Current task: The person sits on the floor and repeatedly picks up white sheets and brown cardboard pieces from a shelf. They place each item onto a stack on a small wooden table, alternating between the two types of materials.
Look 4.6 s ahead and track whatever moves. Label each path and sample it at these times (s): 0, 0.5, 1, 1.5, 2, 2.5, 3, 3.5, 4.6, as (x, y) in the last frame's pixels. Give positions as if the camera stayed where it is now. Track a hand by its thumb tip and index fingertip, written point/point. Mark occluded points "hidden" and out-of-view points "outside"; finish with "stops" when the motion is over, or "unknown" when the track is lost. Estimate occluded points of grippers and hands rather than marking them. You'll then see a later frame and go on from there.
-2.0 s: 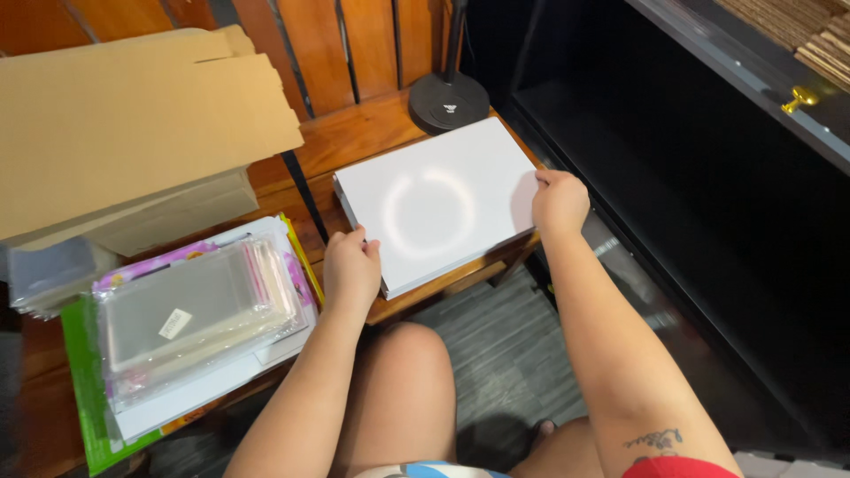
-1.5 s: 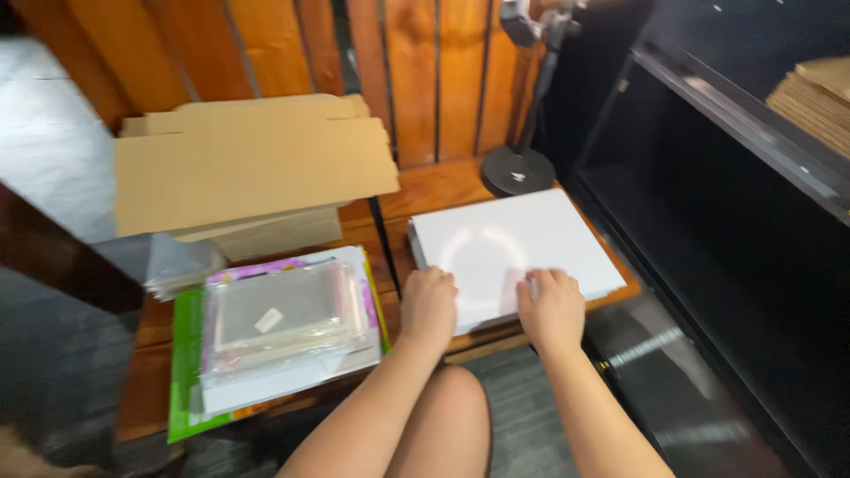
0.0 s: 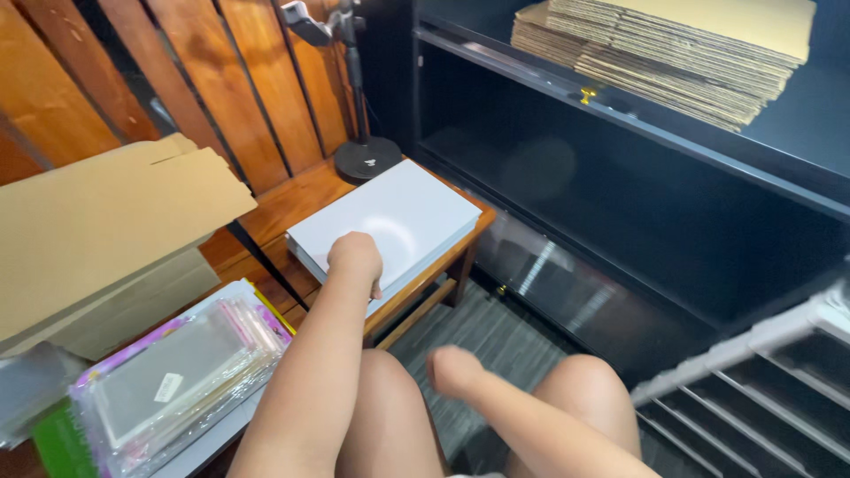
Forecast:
brown cardboard piece: (704, 16) (704, 16) (704, 16) (704, 16) (704, 16) (704, 16) outside stops
left hand: (376, 301)/(364, 276) (376, 299)/(368, 285) (377, 301)/(364, 292) (371, 306)/(357, 287) (463, 167)/(442, 165) outside outside (595, 7)/outside outside

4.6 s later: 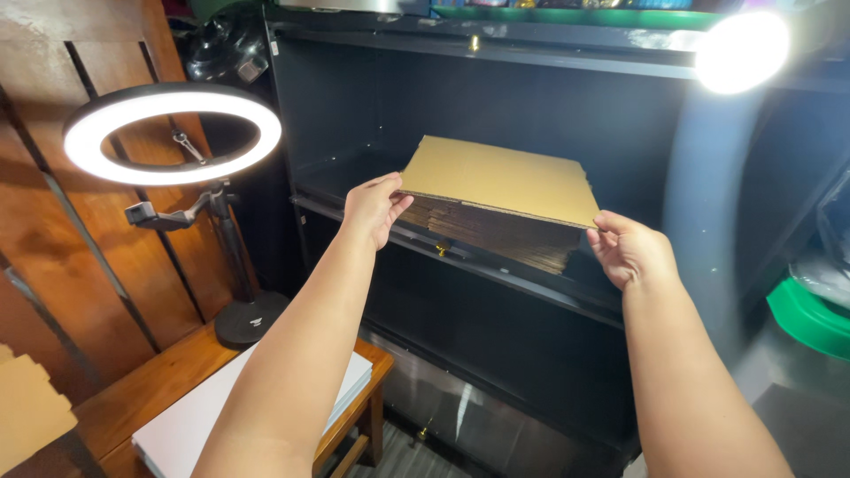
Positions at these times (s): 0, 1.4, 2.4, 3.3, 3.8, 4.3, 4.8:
brown cardboard piece: (498, 179) (244, 317) (238, 404) (236, 412) stops
left hand: (400, 177)/(397, 174) (139, 417)/(126, 395) outside outside outside outside outside
right hand: (593, 216)/(602, 214) (396, 293)/(390, 280) (357, 356)/(350, 347) (357, 366)/(353, 360) (359, 369)/(346, 370) (361, 372)/(346, 370) (363, 376)/(346, 370)

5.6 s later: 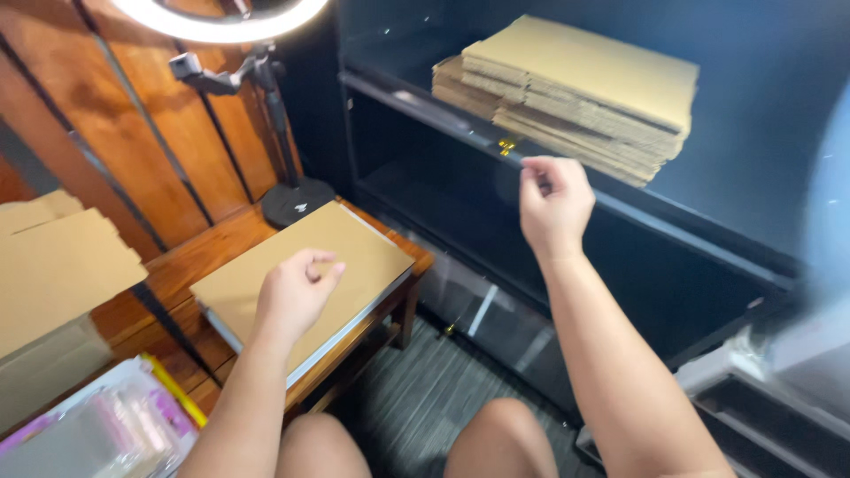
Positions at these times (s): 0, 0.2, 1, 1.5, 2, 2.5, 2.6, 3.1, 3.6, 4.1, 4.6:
brown cardboard piece: (584, 69) (584, 69) (584, 58) (588, 58) (594, 61) (579, 72) (582, 73) (568, 74) (485, 84) (343, 103) (316, 115)
left hand: (337, 270)/(330, 260) (363, 199)/(356, 187) (492, 64)/(451, 51) (498, 67)/(466, 50) (478, 46)/(457, 54) (463, 59)/(454, 62) (460, 58)/(453, 63) (437, 56)/(431, 61) (348, 92)/(348, 95) (194, 146)/(198, 142) (167, 187)/(163, 164)
right hand: (530, 173)/(524, 164) (627, 119)/(621, 113) (641, 126)/(671, 109) (656, 118)/(681, 107) (688, 101)/(711, 102) (685, 111)/(693, 113) (683, 117)/(692, 116) (675, 129)/(684, 122) (603, 121)/(615, 115) (482, 126)/(492, 114) (452, 140)/(460, 126)

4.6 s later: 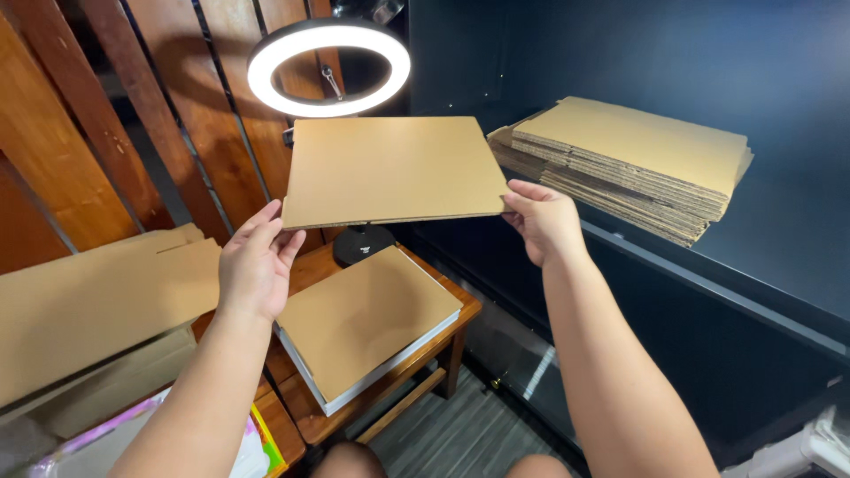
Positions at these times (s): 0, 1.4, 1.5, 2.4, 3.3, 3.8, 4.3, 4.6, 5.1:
brown cardboard piece: (392, 169) (344, 284) (344, 290) (340, 307) (344, 307) (378, 277) stops
left hand: (279, 219)/(278, 202) (300, 353)/(286, 340) (304, 363)/(291, 350) (315, 388)/(302, 374) (321, 392)/(310, 372) (326, 346)/(311, 332) (440, 239)/(435, 223) (498, 190)/(495, 174) (547, 140)/(522, 122)
right hand: (504, 192)/(513, 180) (450, 272)/(446, 261) (450, 280)/(446, 270) (447, 295)/(443, 288) (446, 296)/(443, 291) (458, 279)/(462, 270) (609, 186)/(611, 181) (731, 169)/(735, 164) (749, 185)/(767, 185)

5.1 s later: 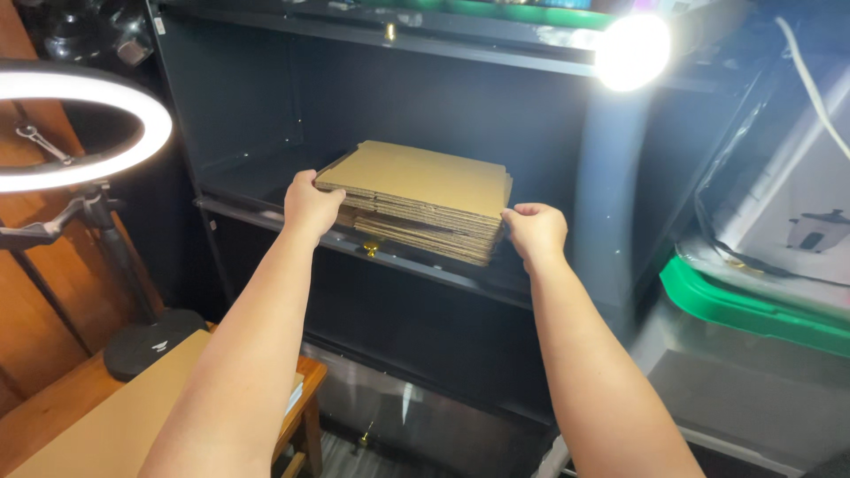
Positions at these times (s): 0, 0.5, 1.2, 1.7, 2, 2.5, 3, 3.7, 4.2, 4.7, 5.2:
brown cardboard piece: (418, 177) (417, 175) (425, 181) (425, 195) (424, 197) (407, 199) (349, 210) (163, 267) (112, 349) (112, 433) (120, 459)
left hand: (343, 191)/(315, 175) (342, 190)/(317, 178) (329, 186)/(316, 186) (330, 190)/(314, 192) (332, 196)/(314, 195) (312, 198)/(302, 193) (236, 217)/(227, 208) outside outside outside outside
right hand: (506, 210)/(516, 208) (502, 211)/(504, 213) (517, 218)/(521, 216) (517, 222)/(519, 222) (516, 221)/(521, 221) (509, 223)/(514, 219) (460, 223)/(471, 220) (338, 243)/(341, 233) (291, 287)/(288, 275) (275, 351)/(262, 336) (278, 370)/(267, 357)

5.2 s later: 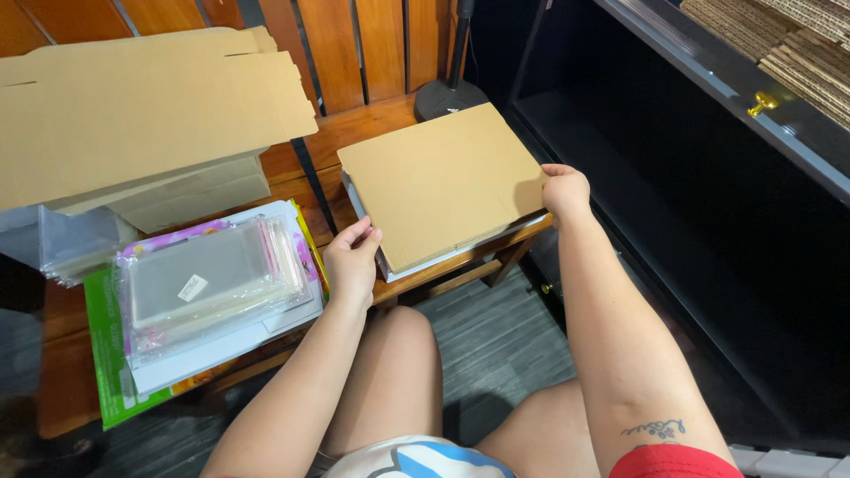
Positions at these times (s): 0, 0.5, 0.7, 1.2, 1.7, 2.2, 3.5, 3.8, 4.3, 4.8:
brown cardboard piece: (442, 183) (444, 187) (443, 185) (445, 187) (448, 187) (464, 162) stops
left hand: (380, 231)/(367, 219) (385, 232)/(370, 220) (385, 230)/(370, 220) (387, 234)/(384, 219) (386, 235)/(384, 219) (391, 232)/(389, 220) outside outside outside outside
right hand: (548, 187)/(543, 170) (536, 188)/(539, 179) (535, 187)/(540, 177) (536, 190)/(534, 186) (539, 190)/(535, 185) (549, 194)/(540, 183) outside outside outside outside

